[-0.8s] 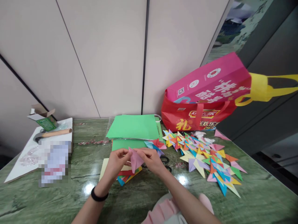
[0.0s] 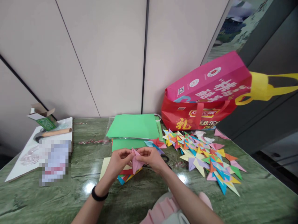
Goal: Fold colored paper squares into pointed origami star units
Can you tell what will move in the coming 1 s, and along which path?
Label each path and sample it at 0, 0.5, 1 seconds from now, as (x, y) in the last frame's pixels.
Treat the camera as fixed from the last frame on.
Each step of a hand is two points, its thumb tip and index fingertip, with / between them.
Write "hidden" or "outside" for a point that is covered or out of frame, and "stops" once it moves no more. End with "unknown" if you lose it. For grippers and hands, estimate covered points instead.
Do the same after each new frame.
right hand: (136, 159)/(136, 154) (135, 158)/(134, 158) (135, 157)/(135, 160)

